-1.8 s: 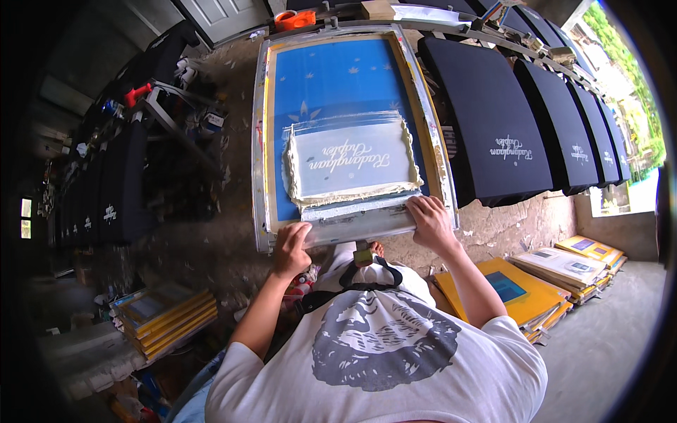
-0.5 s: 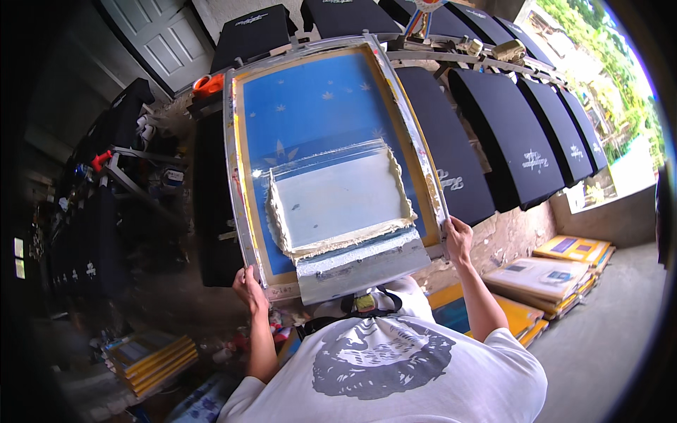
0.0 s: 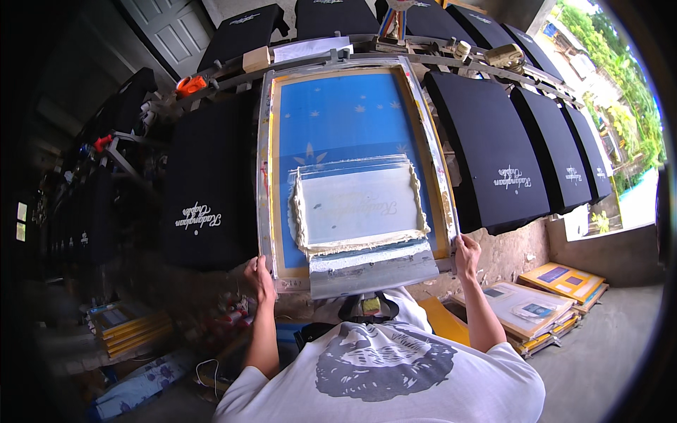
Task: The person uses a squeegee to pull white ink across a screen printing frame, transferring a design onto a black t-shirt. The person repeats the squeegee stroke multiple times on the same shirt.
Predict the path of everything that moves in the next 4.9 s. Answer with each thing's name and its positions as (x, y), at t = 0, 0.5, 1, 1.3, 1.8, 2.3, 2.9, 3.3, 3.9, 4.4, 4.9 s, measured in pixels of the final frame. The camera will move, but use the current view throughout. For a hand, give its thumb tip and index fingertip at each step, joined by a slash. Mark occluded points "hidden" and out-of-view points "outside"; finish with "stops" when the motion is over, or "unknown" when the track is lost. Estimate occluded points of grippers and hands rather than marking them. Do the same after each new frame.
blue mesh screen printing frame: (352, 165) (388, 173) (384, 163) (377, 149) (375, 139) (356, 160) stops
metal squeegee: (372, 272) (403, 276) (401, 257) (398, 243) (396, 237) (396, 229) (371, 143) (381, 190) (369, 151) (370, 147) (387, 216)
left hand: (260, 256)/(261, 271) (289, 265)/(291, 278) (292, 249)/(295, 254) (292, 235)/(294, 236) (295, 230)/(294, 231) (345, 253)/(351, 235) (322, 150)/(329, 145) (331, 194)/(336, 190) (323, 163)/(326, 158) (323, 159)/(329, 154) (341, 225)/(345, 220)
right hand: (459, 236)/(456, 234) (480, 238)/(476, 237) (479, 222)/(476, 220) (473, 210)/(470, 208) (469, 204)/(465, 205) (443, 233)/(436, 219) (420, 142)/(415, 141) (429, 182)/(424, 181) (418, 152)/(412, 150) (420, 147)/(414, 147) (435, 209)/(429, 201)

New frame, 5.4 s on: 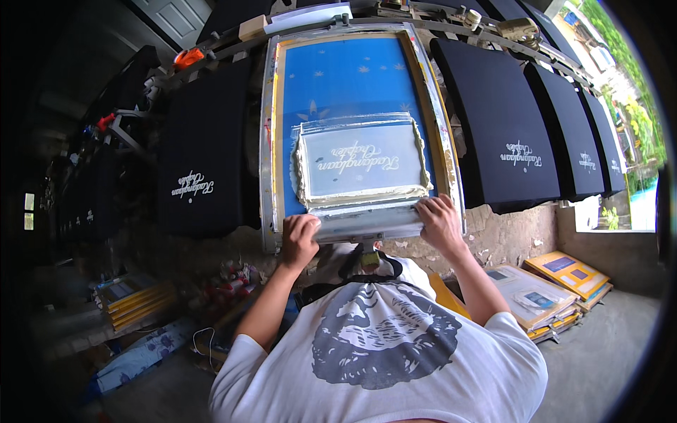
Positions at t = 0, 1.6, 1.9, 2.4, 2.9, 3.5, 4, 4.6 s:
blue mesh screen printing frame: (353, 130) (415, 116) (504, 127) (525, 132) (524, 126) stops
metal squeegee: (369, 221) (479, 212) (575, 210) (591, 205) (592, 193) (589, 188) (597, 185) (589, 153)
left hand: (309, 229)/(316, 219) (370, 192)/(374, 205) (523, 190)/(524, 205) (557, 182)/(558, 195) (563, 170)/(563, 181) (557, 166)/(556, 177) (581, 182)/(580, 172) (576, 149)/(580, 147)
right hand: (426, 219)/(420, 207) (540, 181)/(538, 174) (597, 190)/(594, 186) (607, 190)/(604, 186) (607, 182)/(605, 176) (604, 178)/(603, 172) (608, 184)/(607, 174) (599, 159)/(598, 154)

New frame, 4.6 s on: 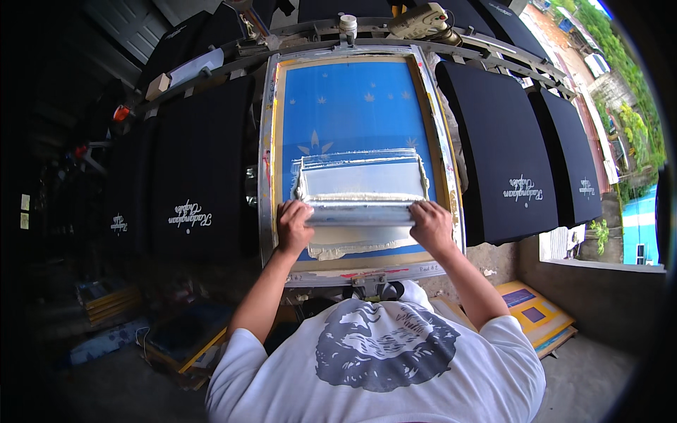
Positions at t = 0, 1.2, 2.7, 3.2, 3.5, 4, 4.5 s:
blue mesh screen printing frame: (358, 155) (358, 155) (358, 155) (359, 156) (363, 146) (404, 129) (473, 158)
metal squeegee: (362, 214) (359, 177) (379, 286) (378, 273) (390, 260) (476, 260) (529, 271)
left hand: (305, 214)/(309, 212) (302, 182)/(305, 179) (318, 297)/(332, 290) (264, 245)/(267, 257) (269, 234)/(272, 248) (349, 250)/(353, 262) (440, 257)/(442, 276)
right hand: (419, 218)/(413, 208) (416, 176)/(409, 174) (433, 289)/(426, 270) (468, 238)/(468, 231) (483, 223)/(480, 219) (537, 216)/(535, 210) (571, 237)/(568, 231)

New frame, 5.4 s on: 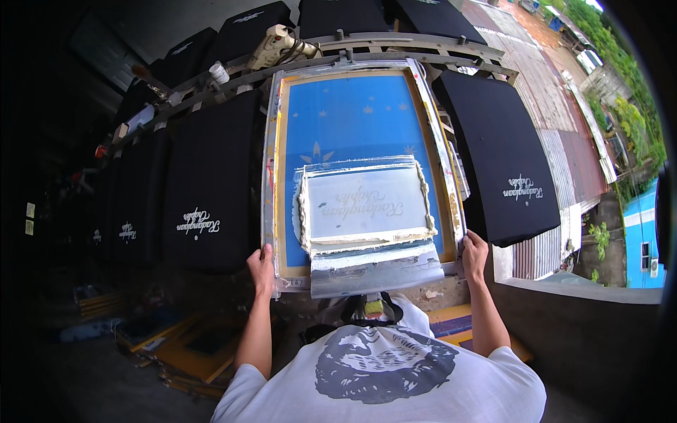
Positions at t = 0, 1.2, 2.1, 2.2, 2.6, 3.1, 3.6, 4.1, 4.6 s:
metal squeegee: (377, 271) (375, 238) (354, 143) (357, 165) (349, 165) (356, 187) (343, 136) (358, 216) (375, 321)
left hand: (268, 244)/(270, 260) (323, 256)/(330, 242) (308, 151)/(312, 148) (309, 172)/(313, 166) (301, 171)/(305, 168) (309, 193)/(313, 187) (300, 143)/(303, 140) (311, 225)/(314, 219) (315, 328)/(321, 319)
right hand: (467, 236)/(465, 229) (426, 243)/(417, 225) (407, 145)/(400, 142) (409, 163)/(402, 160) (401, 160)/(396, 158) (405, 183)/(402, 180) (393, 135)/(387, 133) (406, 219)/(400, 205) (426, 322)/(420, 307)

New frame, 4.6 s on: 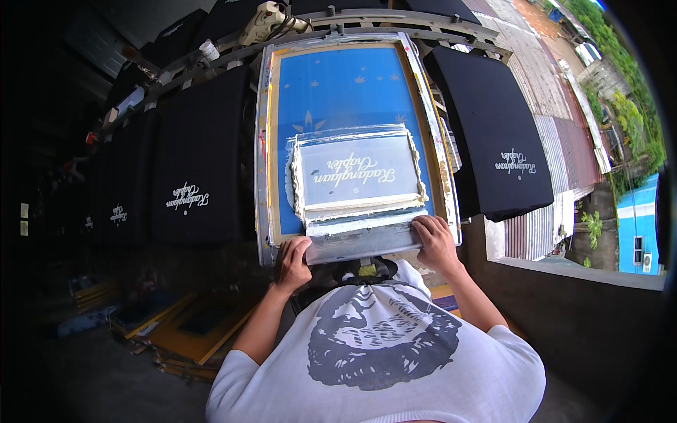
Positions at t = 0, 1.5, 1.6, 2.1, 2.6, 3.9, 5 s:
blue mesh screen printing frame: (352, 140) (349, 126) (372, 124) (439, 118) (433, 109) (436, 121) (438, 116)
metal squeegee: (365, 240) (353, 253) (392, 237) (482, 188) (475, 179) (471, 186) (472, 178)
left hand: (297, 253)/(304, 238) (232, 216)/(232, 232) (270, 205)/(272, 219) (408, 160)/(411, 170) (397, 150)/(398, 161) (399, 157)/(398, 168) (402, 151)/(401, 159)
right hand: (424, 245)/(416, 224) (467, 224)/(467, 212) (486, 214)/(485, 204) (526, 179)/(524, 174) (525, 173)/(524, 170) (521, 178)/(519, 176) (520, 171)/(517, 166)

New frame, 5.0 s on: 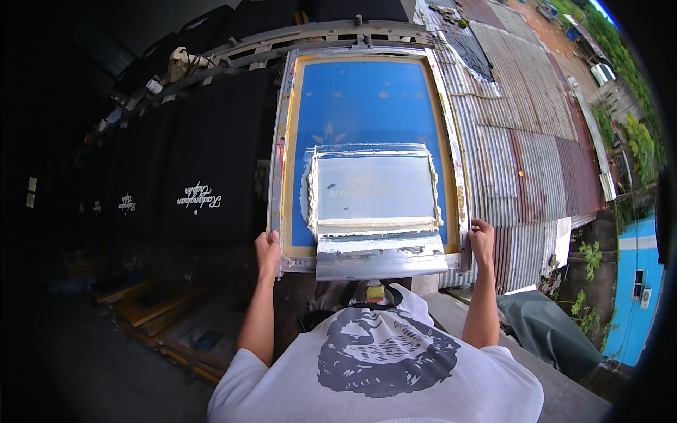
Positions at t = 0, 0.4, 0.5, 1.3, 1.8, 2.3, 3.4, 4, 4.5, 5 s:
metal squeegee: (380, 258) (382, 253) (382, 253) (379, 238) (372, 151) (372, 198) (372, 121) (372, 206) (379, 245) (387, 252)
left hand: (274, 231)/(276, 240) (275, 226)/(274, 233) (274, 226)/(272, 230) (322, 250)/(330, 238) (319, 154)/(325, 151) (315, 197)/(320, 192) (318, 126)/(323, 122) (322, 211)/(324, 203) (313, 254)/(324, 241) (276, 222)/(280, 232)
right hand: (472, 232)/(470, 222) (474, 226)/(471, 215) (473, 224)/(470, 215) (436, 246)/(429, 226) (429, 155)/(425, 151) (431, 195)/(427, 192) (427, 128)/(423, 126) (428, 210)/(423, 193) (437, 258)/(430, 235) (473, 224)/(475, 219)

